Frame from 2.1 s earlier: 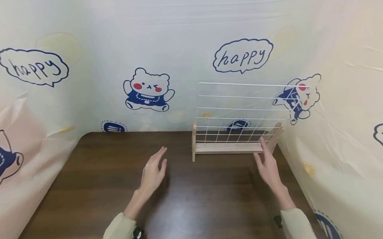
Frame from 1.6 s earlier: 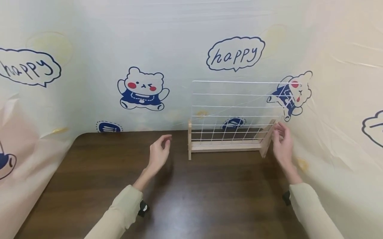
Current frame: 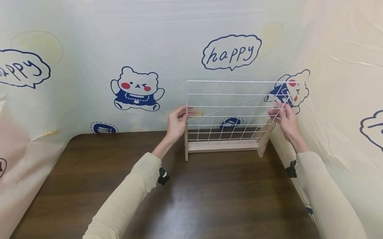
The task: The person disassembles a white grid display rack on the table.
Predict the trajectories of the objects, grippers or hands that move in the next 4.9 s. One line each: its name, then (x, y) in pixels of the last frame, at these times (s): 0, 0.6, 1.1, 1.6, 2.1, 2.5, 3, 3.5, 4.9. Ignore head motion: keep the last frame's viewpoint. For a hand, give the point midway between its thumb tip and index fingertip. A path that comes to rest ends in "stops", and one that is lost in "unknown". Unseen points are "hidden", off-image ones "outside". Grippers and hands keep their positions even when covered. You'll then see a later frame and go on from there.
white wire grid panel: (230, 114) (231, 114) (231, 114) (231, 112) (232, 112) (232, 111) (232, 110) (232, 108) (234, 104)
left hand: (185, 111) (184, 110) (185, 110) (184, 109) (184, 107) (184, 107) (184, 105) (183, 104) (183, 98)
right hand: (272, 107) (273, 107) (273, 107) (274, 105) (274, 105) (276, 105) (276, 104) (276, 102) (279, 96)

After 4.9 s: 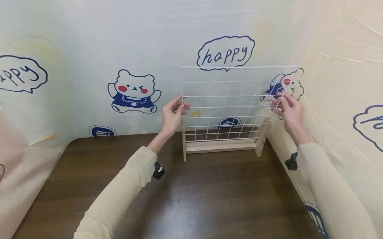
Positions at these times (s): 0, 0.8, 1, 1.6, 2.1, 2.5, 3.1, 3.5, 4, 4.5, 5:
white wire grid panel: (230, 104) (231, 100) (231, 100) (231, 97) (232, 96) (232, 94) (232, 93) (233, 91) (233, 88) (234, 86) (235, 84)
left hand: (179, 99) (179, 95) (179, 95) (179, 93) (179, 91) (180, 89) (178, 88) (178, 85) (177, 83) (177, 81) (177, 78)
right hand: (274, 95) (276, 91) (277, 90) (278, 86) (278, 85) (281, 84) (281, 82) (282, 80) (284, 77) (286, 74) (288, 72)

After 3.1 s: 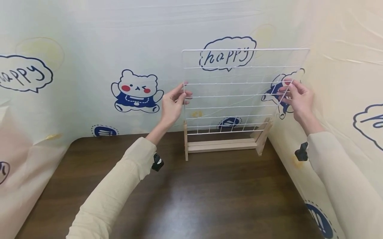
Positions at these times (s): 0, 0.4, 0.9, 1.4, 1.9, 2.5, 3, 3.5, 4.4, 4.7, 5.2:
white wire grid panel: (234, 93) (235, 91) (235, 88) (236, 86) (237, 84) (238, 80) (239, 78) (240, 76) (242, 75) (241, 76) (239, 79)
left hand: (181, 87) (181, 85) (180, 83) (180, 80) (180, 78) (180, 75) (181, 73) (181, 70) (182, 68) (181, 69) (179, 72)
right hand: (282, 82) (283, 80) (285, 77) (287, 74) (289, 72) (292, 69) (294, 66) (296, 64) (300, 63) (299, 64) (298, 65)

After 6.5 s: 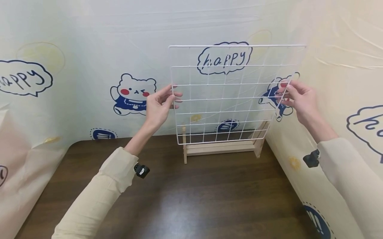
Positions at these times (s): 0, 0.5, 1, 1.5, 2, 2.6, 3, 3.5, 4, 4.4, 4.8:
white wire grid panel: (226, 96) (224, 102) (225, 109) (227, 115) (225, 120) (219, 126) (217, 129) (211, 134) (208, 139) (204, 140) (201, 142)
left hand: (171, 89) (170, 94) (170, 101) (172, 106) (170, 110) (165, 114) (162, 117) (157, 120) (155, 123) (151, 124) (147, 125)
right hand: (279, 84) (275, 89) (272, 95) (272, 100) (270, 105) (263, 111) (260, 114) (254, 117) (249, 121) (245, 124) (241, 125)

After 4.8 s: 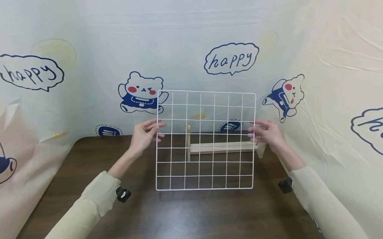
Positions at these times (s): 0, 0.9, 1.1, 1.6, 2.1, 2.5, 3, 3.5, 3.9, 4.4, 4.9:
white wire grid panel: (206, 140) (202, 145) (198, 147) (191, 150) (182, 153) (175, 156) (167, 159) (158, 161) (150, 161) (143, 162) (137, 164)
left hand: (154, 123) (148, 127) (146, 128) (138, 131) (128, 135) (122, 137) (114, 140) (105, 142) (98, 141) (92, 144) (84, 146)
right hand: (246, 125) (242, 129) (240, 129) (234, 132) (224, 135) (217, 138) (208, 141) (199, 144) (193, 144) (185, 144) (179, 145)

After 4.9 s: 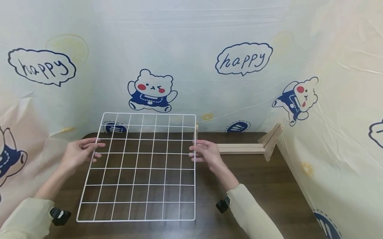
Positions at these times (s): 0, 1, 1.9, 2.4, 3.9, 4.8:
white wire grid panel: (144, 162) (143, 165) (142, 167) (141, 170) (142, 174) (143, 176)
left hand: (93, 142) (93, 145) (95, 148) (95, 152) (98, 158) (99, 160)
right hand: (187, 145) (185, 149) (183, 155) (180, 157) (181, 163) (179, 167)

